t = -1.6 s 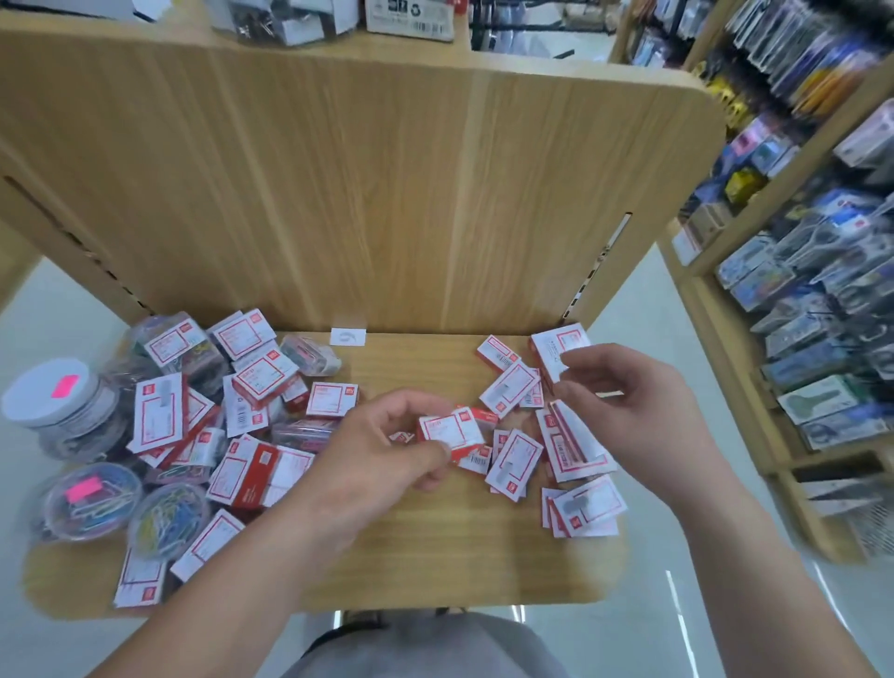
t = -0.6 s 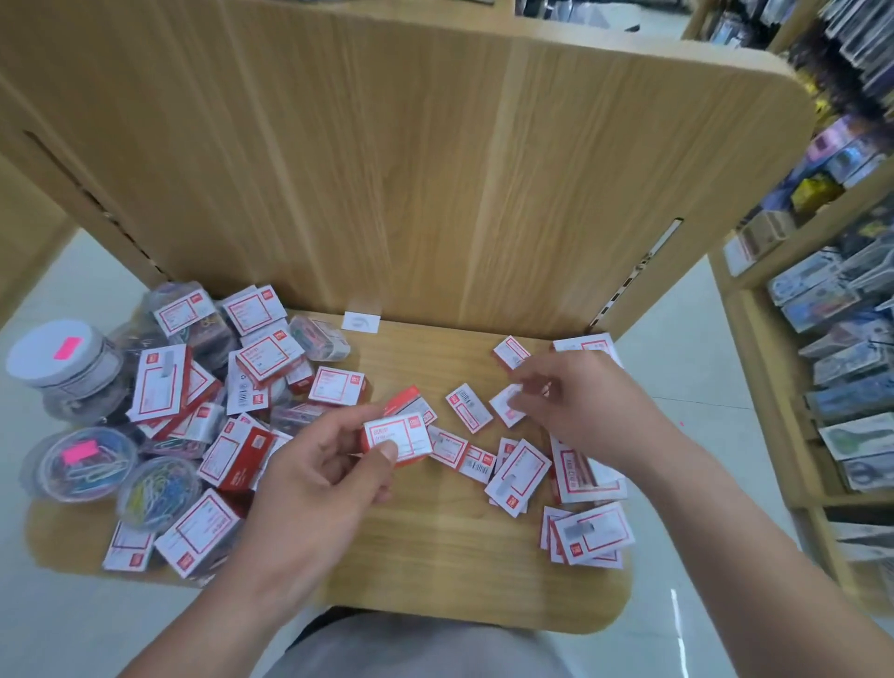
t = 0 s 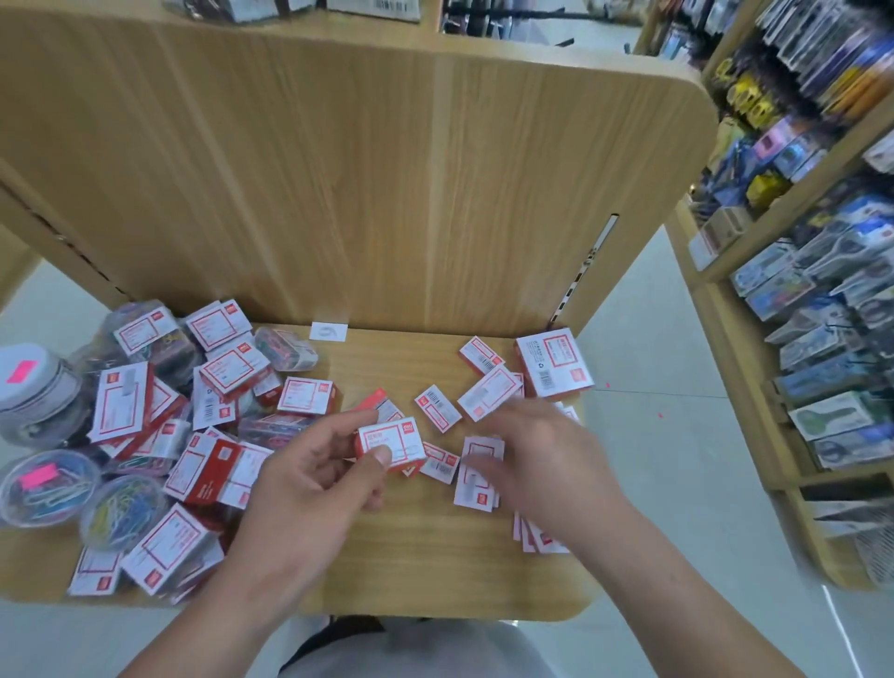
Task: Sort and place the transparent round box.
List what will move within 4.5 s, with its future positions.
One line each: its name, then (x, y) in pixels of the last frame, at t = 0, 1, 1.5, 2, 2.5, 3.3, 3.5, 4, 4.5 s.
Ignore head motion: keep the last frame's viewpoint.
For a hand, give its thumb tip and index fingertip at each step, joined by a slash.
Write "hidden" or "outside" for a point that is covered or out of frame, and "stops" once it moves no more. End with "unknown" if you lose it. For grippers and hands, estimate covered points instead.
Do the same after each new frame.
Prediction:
small red and white box: (391, 443) (265, 489) (298, 390) stops
slim red and white staple box: (553, 444) (553, 444) (553, 444) (553, 433) (553, 424) (565, 438) stops
small red and white box: hidden (299, 515) (299, 515) (299, 515) (299, 515) (279, 528) (265, 531) (272, 530) (272, 530)
left hand: (383, 456)/(384, 418) (229, 503)/(224, 458) (174, 443)/(173, 412) (361, 439)/(383, 415) (429, 491)/(426, 415) (316, 581)/(326, 568) (310, 588)/(282, 575) (365, 538)/(367, 528) (543, 396)/(541, 361)
right hand: (470, 457)/(473, 431) (264, 489)/(266, 469) (296, 381)/(306, 377) (417, 396)/(421, 392) (519, 427)/(521, 409) (320, 514)/(304, 475) (319, 518)/(301, 472) (342, 474)/(343, 448) (597, 385)/(601, 364)

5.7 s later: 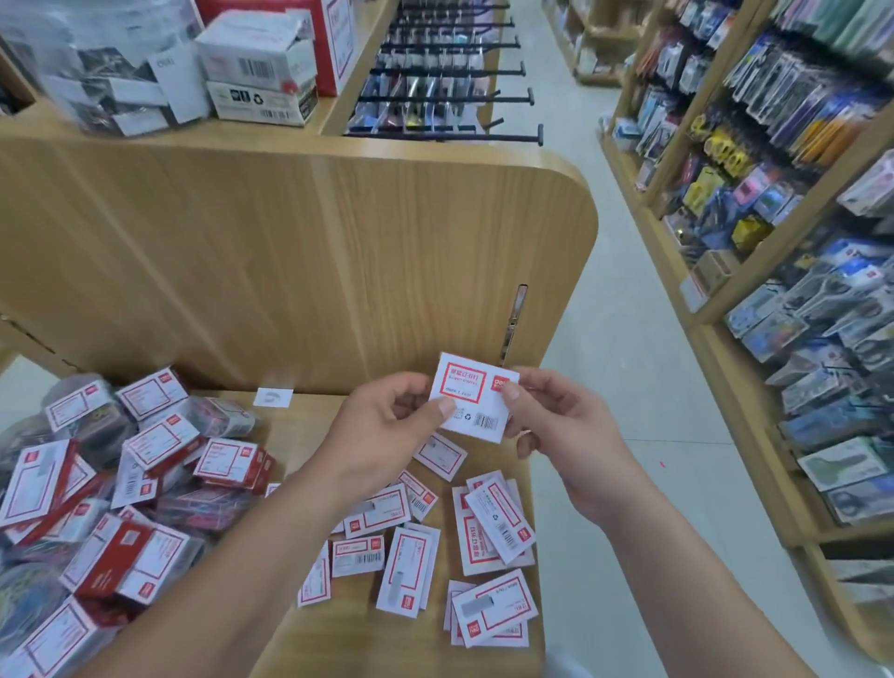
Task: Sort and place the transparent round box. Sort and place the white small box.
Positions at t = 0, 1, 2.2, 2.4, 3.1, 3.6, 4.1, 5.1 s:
large red and white staple box: (472, 397) (493, 406) (518, 401) (495, 413) (489, 408) (501, 399) stops
large red and white staple box: (485, 538) (485, 538) (485, 538) (485, 538) (485, 538) (485, 538) (491, 526) (500, 460)
slim red and white staple box: (500, 519) (500, 519) (500, 519) (500, 519) (500, 519) (495, 518) (382, 447) (360, 473)
left hand: (449, 399)/(455, 396) (457, 416)/(457, 378) (471, 466)/(457, 427) (468, 432)/(483, 398) (451, 431)/(455, 411) (478, 517)/(510, 486) (396, 460)/(378, 429) (465, 472)/(460, 434)
right hand: (506, 388)/(499, 386) (508, 408)/(514, 382) (527, 400)/(523, 384) (499, 401)/(484, 384) (521, 408)/(521, 393) (513, 407)/(514, 395) (496, 478)/(517, 463) (527, 458)/(519, 459)

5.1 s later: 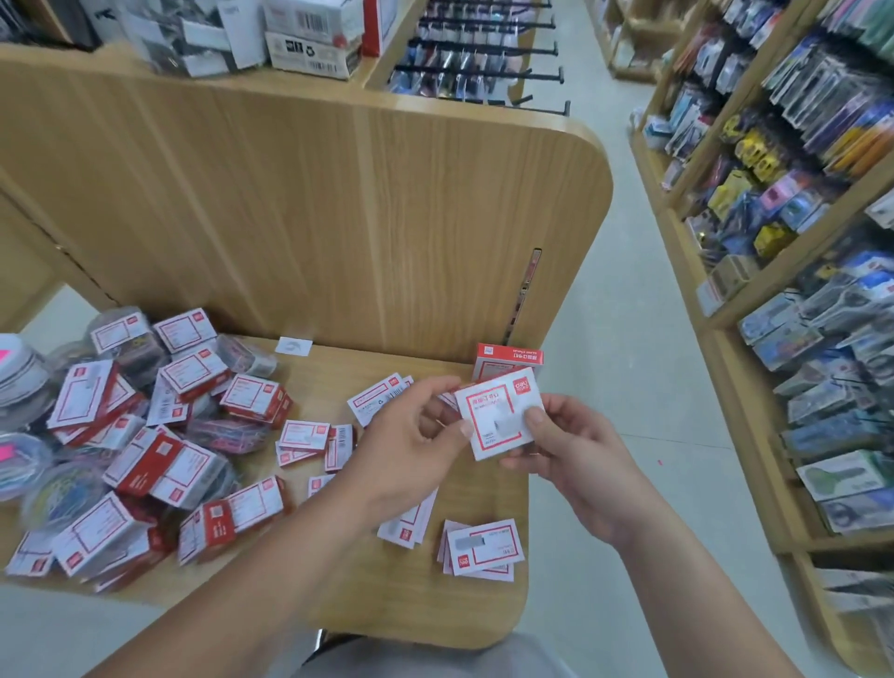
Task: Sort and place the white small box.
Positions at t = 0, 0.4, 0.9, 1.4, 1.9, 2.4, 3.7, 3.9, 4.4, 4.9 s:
large red and white staple box: (507, 361) (507, 361) (507, 361) (506, 363) (460, 370) (499, 385) (507, 372) stops
large red and white staple box: (501, 412) (505, 435) (549, 420) (571, 412) (554, 400) (507, 355) stops
slim red and white staple box: (441, 404) (441, 404) (441, 404) (441, 404) (441, 404) (441, 404) (441, 404) (441, 404) (443, 416) (431, 455)
slim red and white staple box: (377, 398) (377, 398) (377, 398) (377, 398) (377, 398) (377, 398) (391, 398) (357, 409) stops
slim red and white staple box: hidden hidden hidden hidden hidden hidden (409, 397) (361, 460) stops
slim red and white staple box: (485, 545) (485, 545) (485, 545) (485, 545) (485, 545) (485, 545) (485, 545) (478, 548) (485, 510) (470, 518)
left hand: (468, 420)/(467, 384) (470, 437)/(482, 402) (459, 378)/(464, 338) (479, 353)/(485, 344) (436, 361)/(444, 344) (467, 386)/(482, 369) (392, 418)/(397, 401) (431, 485)/(432, 452) (443, 456)/(447, 395) (424, 472)/(426, 449)
right hand: (527, 413)/(519, 416) (524, 424)/(532, 412) (572, 425)/(577, 409) (594, 413)/(597, 391) (577, 396)/(579, 378) (541, 386)/(548, 357) (519, 438)/(526, 423) (475, 518)/(492, 475) (478, 534)/(483, 495) (467, 491)/(469, 508)

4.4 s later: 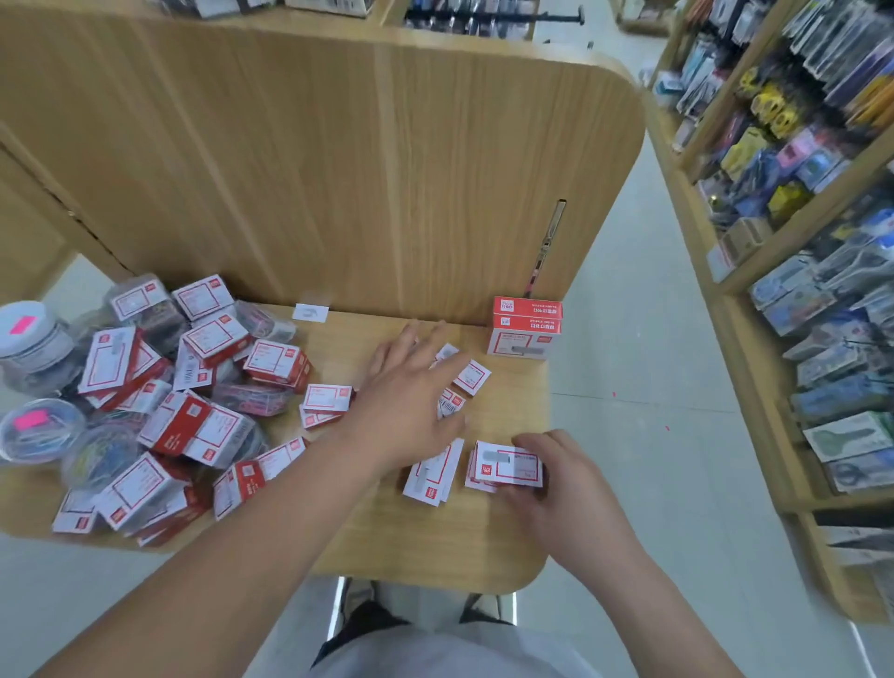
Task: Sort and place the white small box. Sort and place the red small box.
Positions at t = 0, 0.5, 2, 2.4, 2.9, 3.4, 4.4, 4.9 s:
slim red and white staple box: (467, 373) (457, 410) (433, 328) (460, 328) (450, 326) (446, 335) (448, 339) (462, 320)
left hand: (466, 414)/(467, 355) (449, 429)/(448, 409) (432, 333)/(439, 316) (438, 357)/(450, 337) (438, 349)/(433, 344) (428, 352)/(431, 321) (434, 344)/(436, 326) (446, 323)/(438, 323)
right hand: (503, 487)/(506, 451) (492, 445)/(494, 462) (463, 324)/(457, 337) (489, 333)/(473, 320) (469, 330)/(455, 334) (484, 337)/(468, 331) (476, 350)/(478, 358) (489, 340)/(488, 365)

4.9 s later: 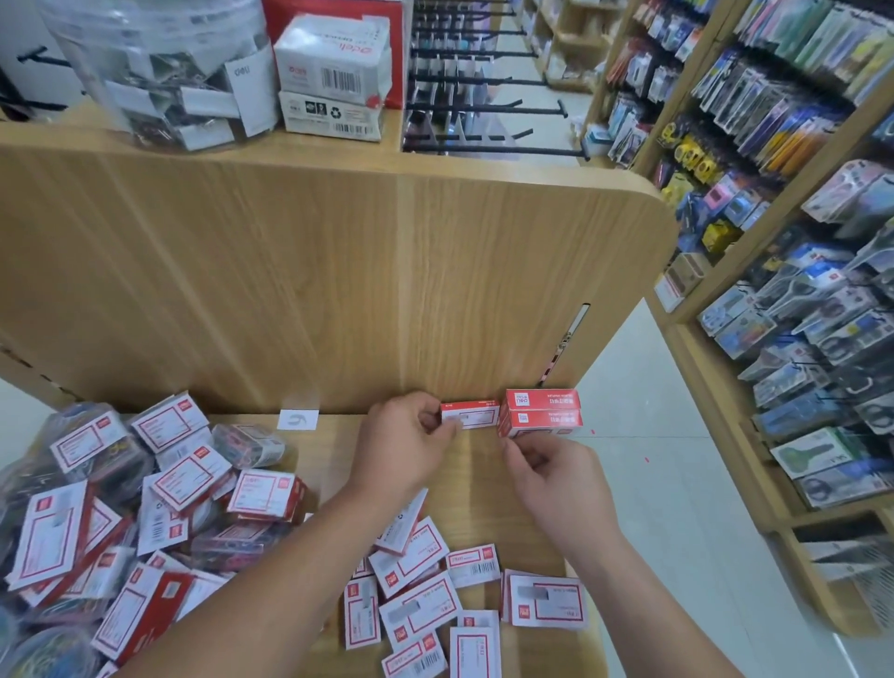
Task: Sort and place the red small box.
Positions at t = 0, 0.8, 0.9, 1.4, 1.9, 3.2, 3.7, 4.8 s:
slim red and white staple box: (469, 414) (460, 427) (458, 440) (466, 433) (471, 413) (471, 405) stops
slim red and white staple box: (402, 521) (402, 521) (402, 521) (402, 521) (402, 521) (466, 469) (475, 459) (471, 414)
left hand: (454, 420)/(444, 420) (452, 456)/(431, 491) (446, 456)/(428, 455) (445, 432)/(446, 434) (457, 416)/(440, 426) (412, 440)/(438, 456) (442, 459)/(450, 449) (445, 447)/(437, 443)
right hand: (506, 440)/(508, 467) (477, 430)/(472, 425) (481, 434)/(473, 429) (506, 454)/(504, 461) (505, 452)/(507, 462) (498, 466)/(489, 472) (508, 452)/(492, 457) (495, 481)/(493, 482)

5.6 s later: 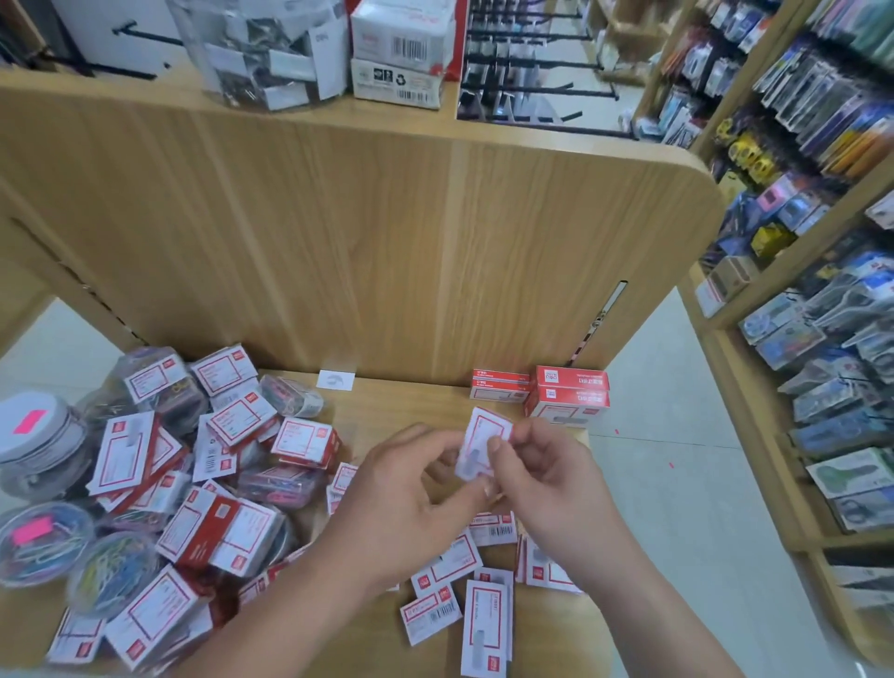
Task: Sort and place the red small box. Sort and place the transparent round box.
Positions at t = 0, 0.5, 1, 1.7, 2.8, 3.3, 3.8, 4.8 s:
slim red and white staple box: (483, 443) (489, 440) (498, 397) stops
slim red and white staple box: (448, 563) (448, 563) (448, 563) (448, 556) (491, 481) (500, 478) (498, 411) (514, 418)
slim red and white staple box: (550, 570) (550, 570) (550, 570) (550, 570) (550, 570) (550, 570) (550, 570) (564, 526)
left hand: (486, 481)/(490, 455) (466, 446)/(472, 432) (482, 402)/(466, 408) (464, 580)/(442, 541) (468, 493)/(500, 502) (487, 486)/(486, 460) (484, 419)/(471, 422) (556, 565)/(549, 518)
right hand: (491, 440)/(493, 461) (506, 446)/(502, 432) (526, 446)/(523, 455) (488, 518)/(485, 501) (495, 498)/(487, 485) (512, 483)/(489, 467) (532, 457)/(526, 454) (578, 550)/(584, 496)

